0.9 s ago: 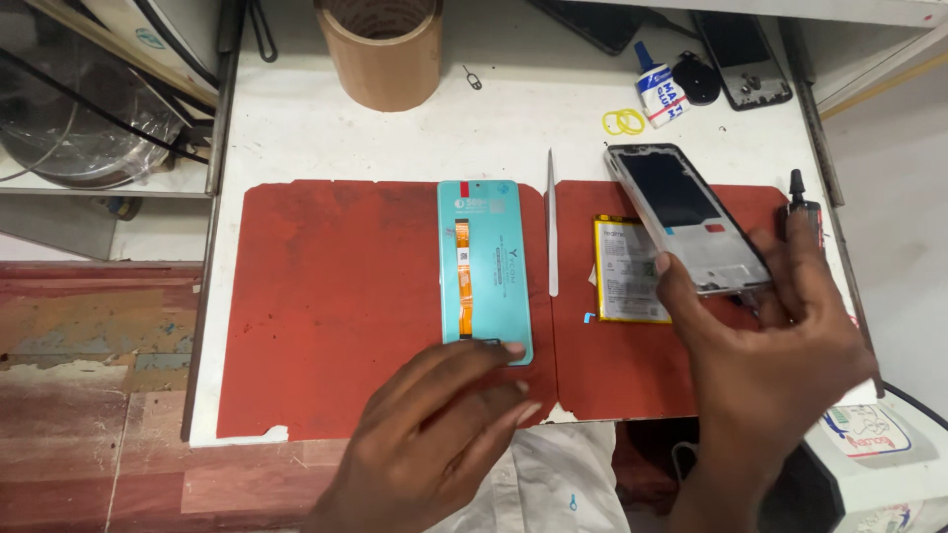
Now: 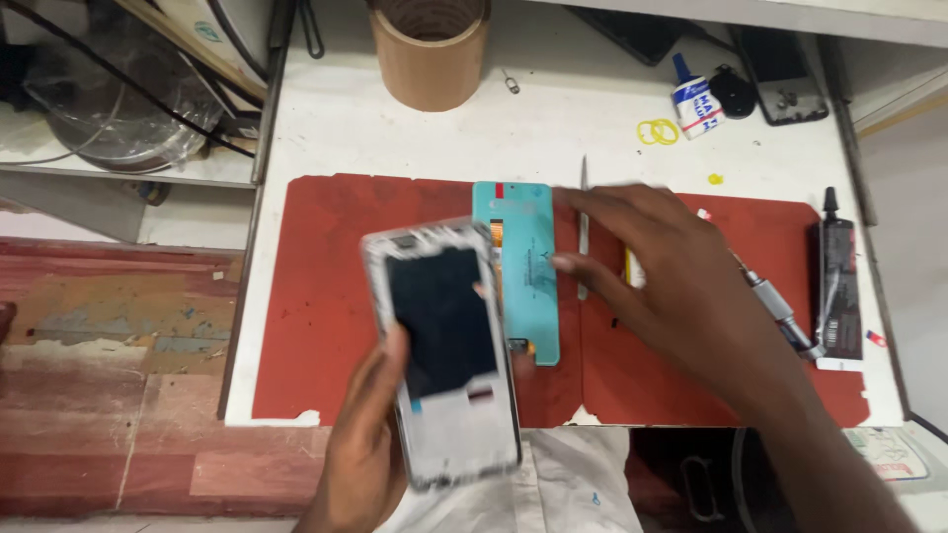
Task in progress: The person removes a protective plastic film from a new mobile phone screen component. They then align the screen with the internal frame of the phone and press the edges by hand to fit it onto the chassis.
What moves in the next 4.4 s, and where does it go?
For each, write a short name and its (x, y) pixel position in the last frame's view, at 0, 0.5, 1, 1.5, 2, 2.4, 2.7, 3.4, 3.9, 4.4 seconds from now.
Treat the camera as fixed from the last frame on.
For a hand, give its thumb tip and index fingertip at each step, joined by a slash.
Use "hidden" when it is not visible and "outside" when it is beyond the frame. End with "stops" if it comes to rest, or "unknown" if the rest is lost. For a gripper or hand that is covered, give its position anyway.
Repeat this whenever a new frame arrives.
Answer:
silver phone chassis frame: (443, 352) (492, 392) (430, 346) (465, 298) (506, 296) (496, 294) (489, 295) (523, 307) (562, 313) (565, 313)
replacement phone screen with teal back: (517, 272) (517, 272) (637, 251) (675, 243) (684, 242) (759, 305) (789, 354) (771, 360) (823, 401) (818, 389)
left hand: (386, 338)/(446, 315) (440, 415)/(463, 354) (330, 310)/(466, 295) (371, 269)/(457, 207) (424, 251)/(530, 210) (402, 245)/(505, 196) (406, 257)/(499, 201) (438, 264)/(455, 195) (429, 258)/(554, 257) (443, 274)/(522, 255)
right hand: (561, 269)/(572, 197) (532, 255)/(547, 183) (666, 257)/(693, 187) (665, 278)/(708, 225) (640, 290)/(729, 227) (876, 364)/(764, 264) (870, 331)/(741, 283) (687, 427)/(808, 296) (769, 444)/(882, 316) (723, 454)/(810, 330)

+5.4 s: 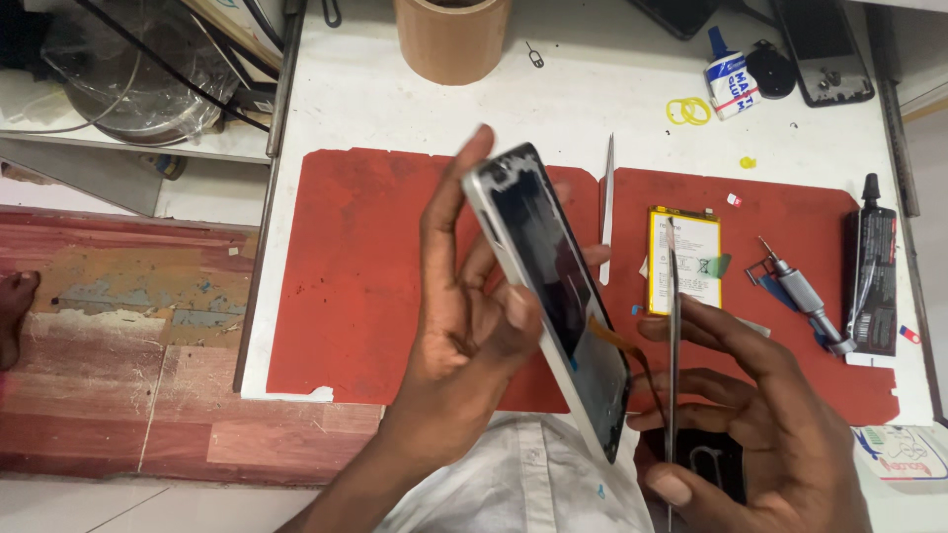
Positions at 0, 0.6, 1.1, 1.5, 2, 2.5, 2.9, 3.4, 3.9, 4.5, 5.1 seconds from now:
silver phone chassis frame: (554, 303) (577, 319) (579, 327) (573, 322) (539, 311) (541, 311) (551, 309) (558, 299) (565, 332) (550, 311) (526, 300)
replacement phone screen with teal back: (674, 363) (607, 326) (597, 327) (586, 322) (550, 307) (553, 305) (560, 304) (568, 299) (574, 352) (547, 319) (520, 310)
left hand: (544, 296)/(459, 145) (606, 381)/(549, 199) (608, 393)/(552, 224) (587, 355)/(502, 169) (531, 281)/(479, 177) (537, 283)/(485, 182) (564, 314)/(488, 169) (596, 385)/(560, 200) (599, 352)/(622, 247) (457, 274)/(463, 163) (410, 258)/(470, 213)
right hand: (641, 458)/(690, 304) (601, 421)/(654, 265) (587, 429)/(616, 289) (615, 375)/(602, 295) (597, 403)/(595, 324) (629, 398)/(617, 327) (632, 398)/(616, 344) (614, 368)/(625, 363) (615, 381)/(627, 392) (740, 444)/(692, 373) (655, 414)/(672, 370)

